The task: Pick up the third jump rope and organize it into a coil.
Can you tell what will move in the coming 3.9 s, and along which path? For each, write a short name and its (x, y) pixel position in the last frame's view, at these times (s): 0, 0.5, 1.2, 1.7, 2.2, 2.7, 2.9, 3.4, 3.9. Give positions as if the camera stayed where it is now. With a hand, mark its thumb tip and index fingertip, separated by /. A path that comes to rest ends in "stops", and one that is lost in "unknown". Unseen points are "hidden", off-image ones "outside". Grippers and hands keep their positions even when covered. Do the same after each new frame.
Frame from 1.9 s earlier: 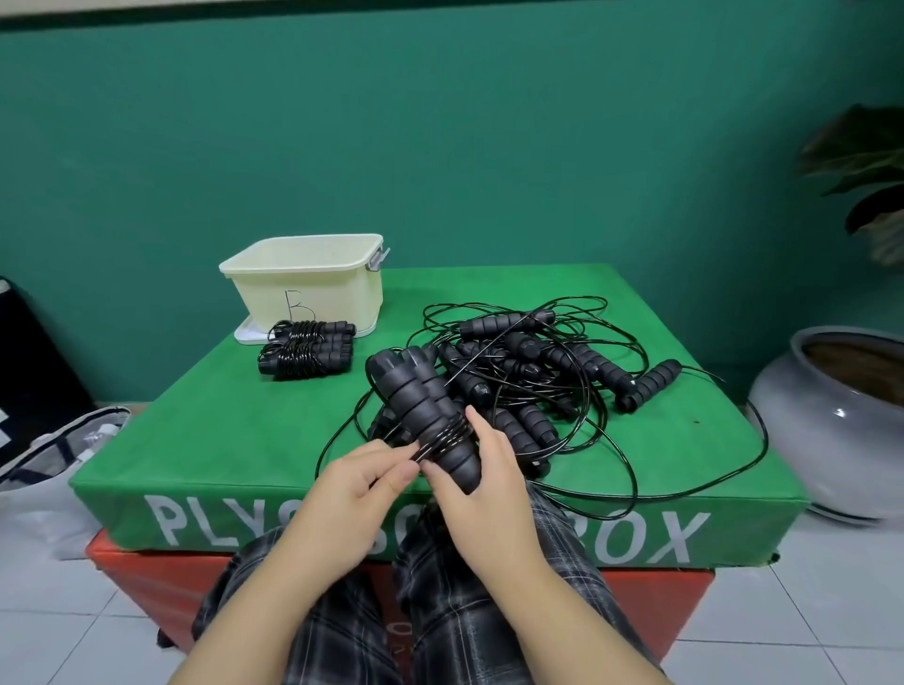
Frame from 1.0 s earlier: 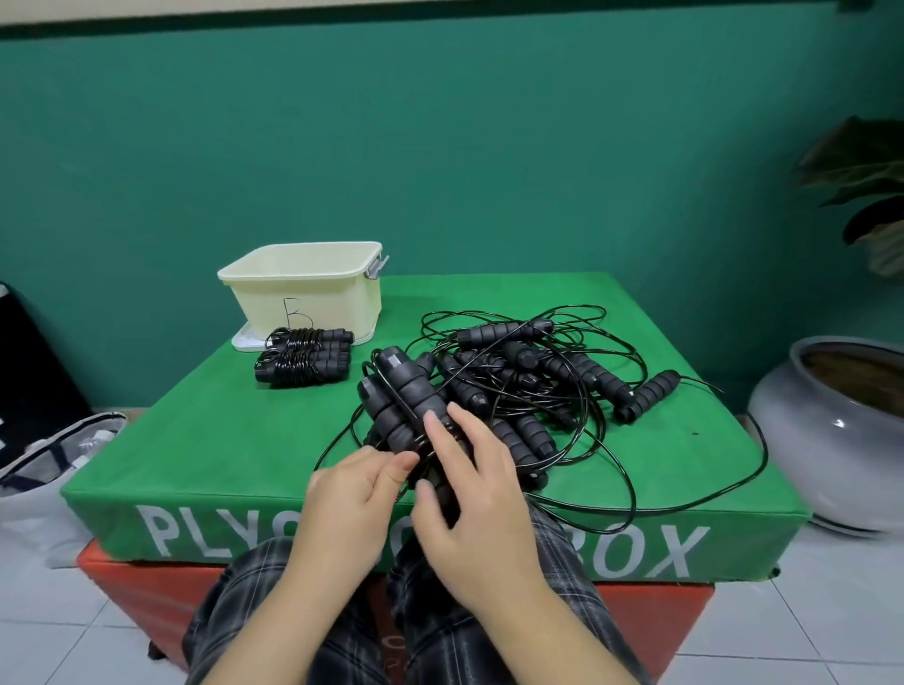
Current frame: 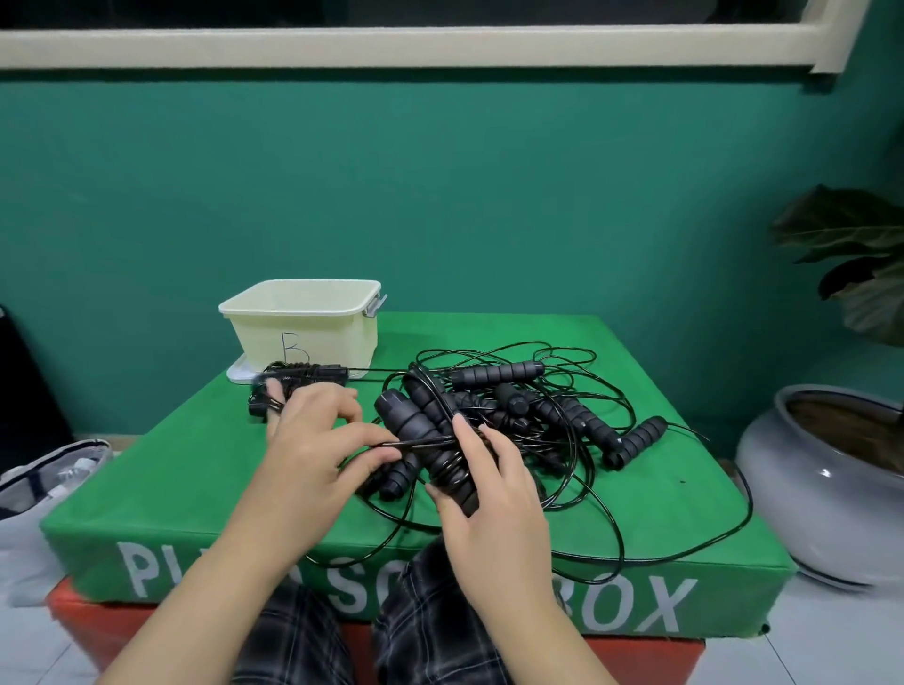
black jump rope with foam handles: (434, 443) (424, 471) (404, 484) (398, 497) (415, 484) (411, 487) (405, 495) (391, 498) (408, 492)
left hand: (395, 437)/(390, 435) (382, 496)/(388, 515) (394, 507)/(390, 501) (394, 506)/(362, 564) (389, 518)/(410, 503) (382, 510)/(382, 544) (392, 498)/(386, 536) (383, 519)/(386, 539) (383, 517)/(401, 506)
right hand: (427, 489)/(449, 415) (412, 513)/(443, 450) (396, 526)/(415, 471) (434, 502)/(426, 479) (407, 515)/(438, 453) (399, 526)/(418, 473) (425, 512)/(427, 478) (368, 551)/(413, 463) (393, 527)/(424, 458)

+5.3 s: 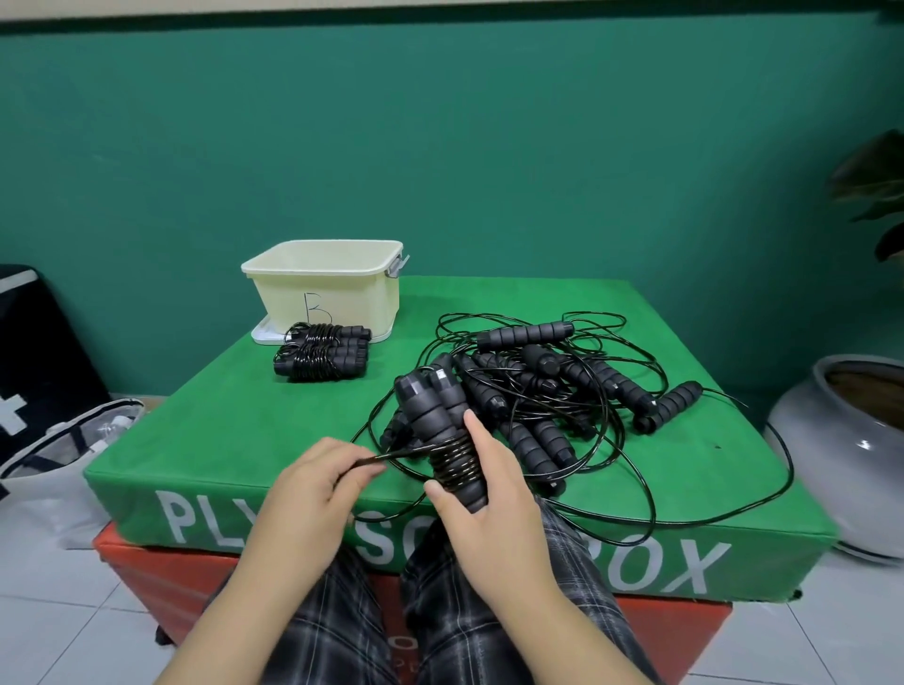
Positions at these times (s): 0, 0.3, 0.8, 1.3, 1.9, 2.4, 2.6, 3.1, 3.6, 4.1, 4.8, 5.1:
black jump rope with foam handles: (445, 441) (447, 438) (443, 438) (442, 440) (433, 448) (447, 440) (467, 435) (432, 454) (432, 449) (463, 441) (439, 465) (433, 464)
left hand: (382, 464)/(389, 475) (391, 465)/(387, 454) (411, 470)/(428, 455) (410, 449)/(415, 459) (413, 457)/(423, 462) (415, 464)/(432, 448) (390, 458)/(406, 462) (392, 454)/(413, 451) (408, 456)/(421, 468) (410, 454)/(430, 462) (404, 460)/(430, 442) (409, 470)/(412, 465)
right hand: (422, 481)/(458, 410) (427, 479)/(466, 403) (426, 480)/(465, 410) (437, 478)/(457, 428) (472, 455)/(458, 428) (432, 476)/(473, 410) (451, 464)/(485, 414) (438, 472)/(446, 432) (442, 469)/(445, 421) (437, 470)/(472, 412) (445, 483)/(456, 424) (461, 466)/(448, 420)

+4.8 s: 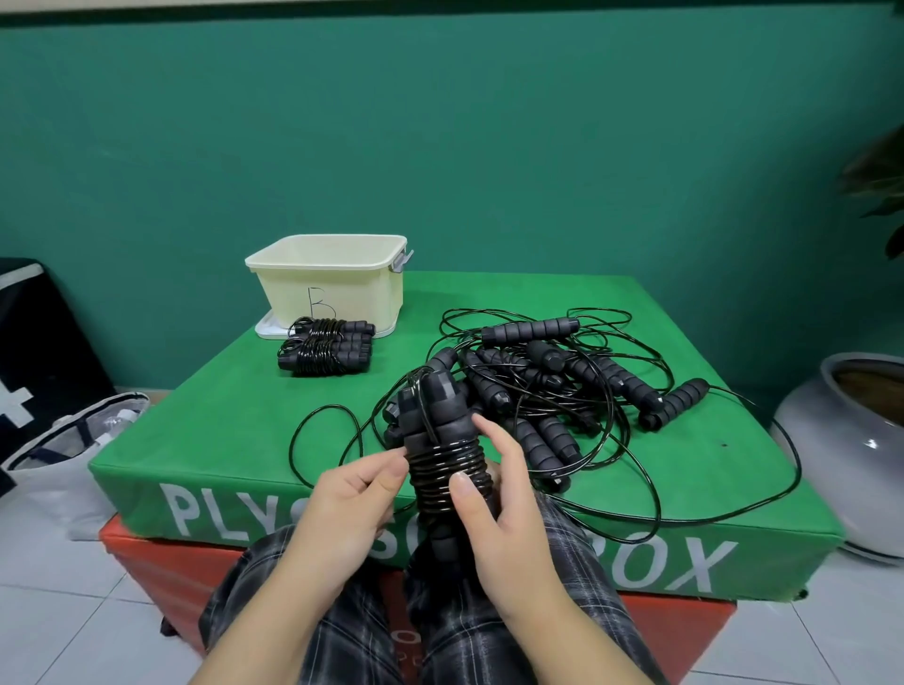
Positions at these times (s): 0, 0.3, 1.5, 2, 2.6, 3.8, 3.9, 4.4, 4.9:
black jump rope with foam handles: (444, 460) (437, 460) (450, 450) (438, 460) (440, 457) (438, 471) (454, 457) (476, 440) (460, 446)
left hand: (408, 456)/(434, 438) (413, 465)/(416, 461) (406, 447)/(424, 474) (415, 440)/(419, 476) (425, 477)/(433, 487) (390, 474)/(415, 477) (402, 478)/(418, 469) (387, 441)/(417, 417) (429, 453)/(444, 456)
right hand: (450, 479)/(460, 419) (466, 462)/(453, 415) (441, 478)/(457, 421) (447, 477)/(451, 423) (419, 489)/(477, 405) (441, 487)/(450, 425) (452, 475)/(469, 418) (461, 451)/(493, 398) (448, 469)/(470, 405)

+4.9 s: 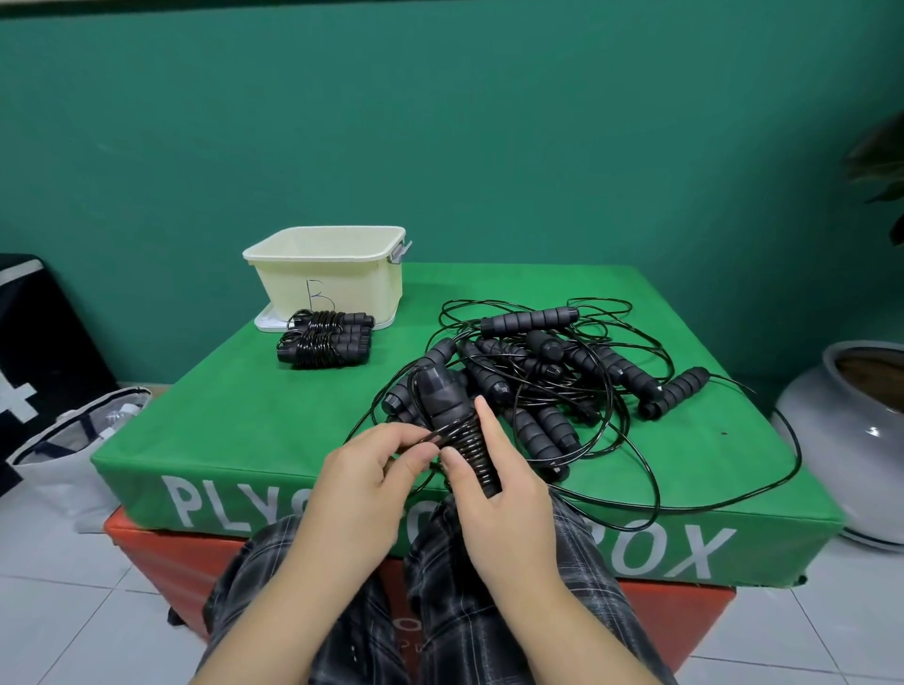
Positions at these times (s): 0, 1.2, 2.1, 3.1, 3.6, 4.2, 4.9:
black jump rope with foam handles: (458, 435) (433, 455) (434, 474) (474, 437) (464, 462) (496, 466) (525, 490)
left hand: (427, 443)/(441, 445) (420, 447)/(424, 464) (424, 448)/(412, 412) (434, 463)/(454, 441) (458, 450)/(449, 392) (529, 499)/(482, 402) (549, 442)/(533, 425)
right hand: (446, 458)/(467, 394) (451, 457)/(458, 407) (436, 484)/(447, 431) (431, 466)/(508, 377) (461, 481)/(466, 423) (517, 435)/(525, 394) (576, 432)/(631, 385)

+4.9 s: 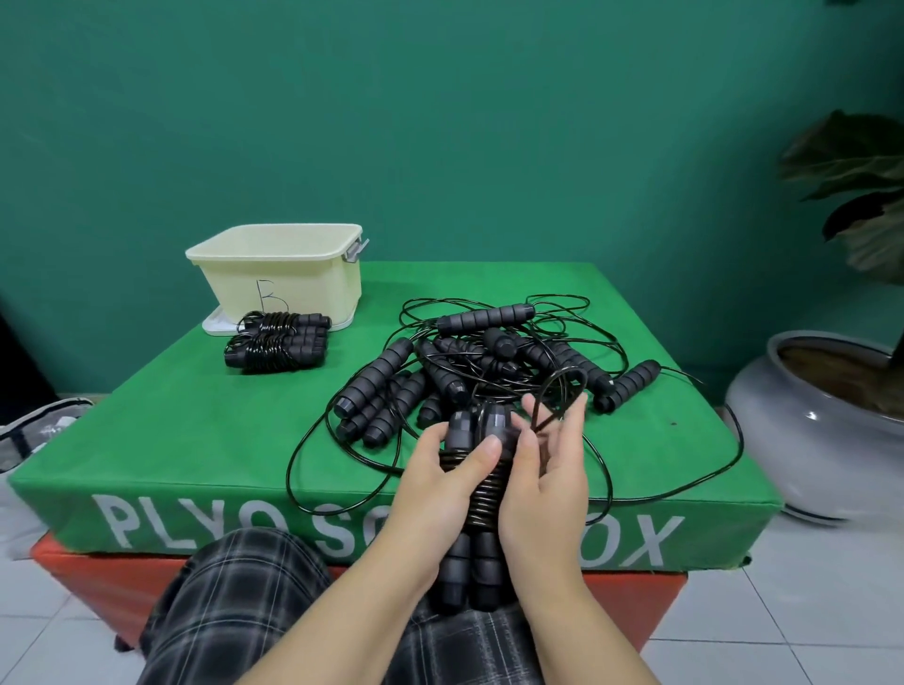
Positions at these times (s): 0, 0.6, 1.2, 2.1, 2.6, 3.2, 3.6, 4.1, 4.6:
black jump rope with foam handles: (475, 491) (462, 512) (463, 508) (432, 505) (443, 477) (440, 470) (452, 475) (400, 440) (315, 396)
left hand: (498, 441)/(483, 424) (513, 456)/(489, 428) (516, 466)/(494, 417) (479, 455)/(486, 409) (436, 412)/(463, 384) (427, 411)/(445, 392) (402, 439)/(419, 433) (397, 408)/(395, 403) (346, 390)/(358, 392)
right hand: (525, 430)/(576, 381) (533, 427)/(555, 379) (518, 444)/(517, 416) (502, 450)/(499, 423) (459, 471)/(495, 390) (445, 479)/(464, 404) (452, 460)/(461, 436) (429, 424)/(480, 362) (365, 395)/(365, 369)

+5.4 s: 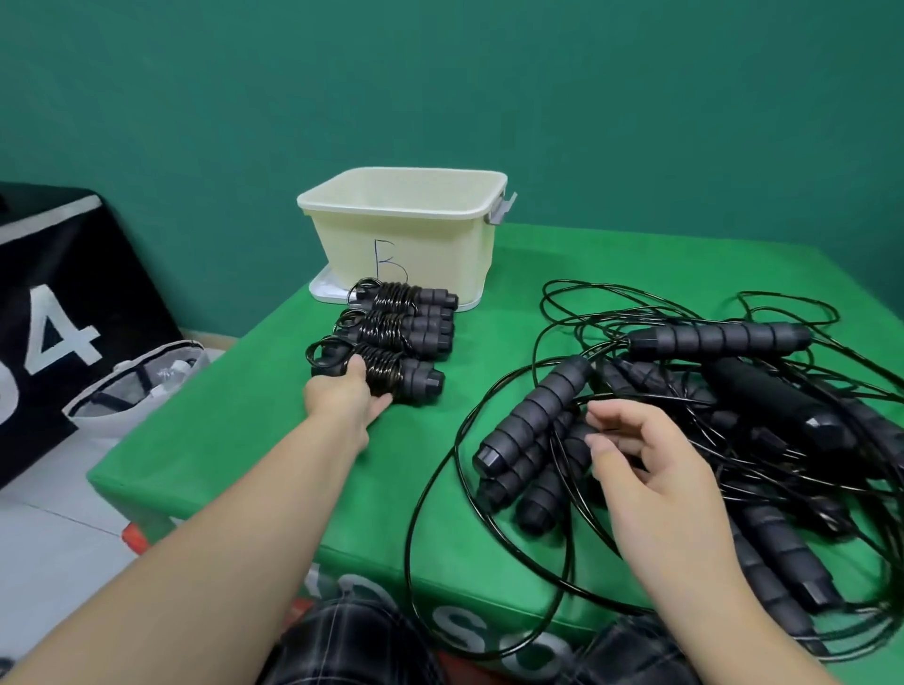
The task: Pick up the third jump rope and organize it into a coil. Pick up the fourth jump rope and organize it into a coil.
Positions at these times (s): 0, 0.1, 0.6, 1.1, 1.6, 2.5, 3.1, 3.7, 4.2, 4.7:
black jump rope with foam handles: (381, 373) (381, 375) (378, 374) (374, 368) (352, 368) stops
black jump rope with foam handles: (678, 342) (678, 342) (678, 342) (678, 342) (659, 345) (556, 421) (464, 431) (431, 493) (431, 496) (416, 504)
left hand: (360, 359)/(362, 371) (364, 348)/(352, 381) (400, 394)/(383, 352) (436, 375)/(414, 344) (572, 405)/(552, 357) (508, 378)/(538, 366) (575, 441)/(500, 367) (565, 550)/(427, 457) (527, 606)/(406, 508) (499, 610)/(379, 514)
right hand: (589, 440)/(581, 410) (590, 442)/(583, 412) (593, 446)/(588, 417) (678, 425)/(657, 401) (717, 362)/(716, 316) (595, 469)/(596, 375) (773, 422)/(803, 344) (848, 612)/(851, 643) (615, 521)/(568, 456) (668, 384)/(654, 393)

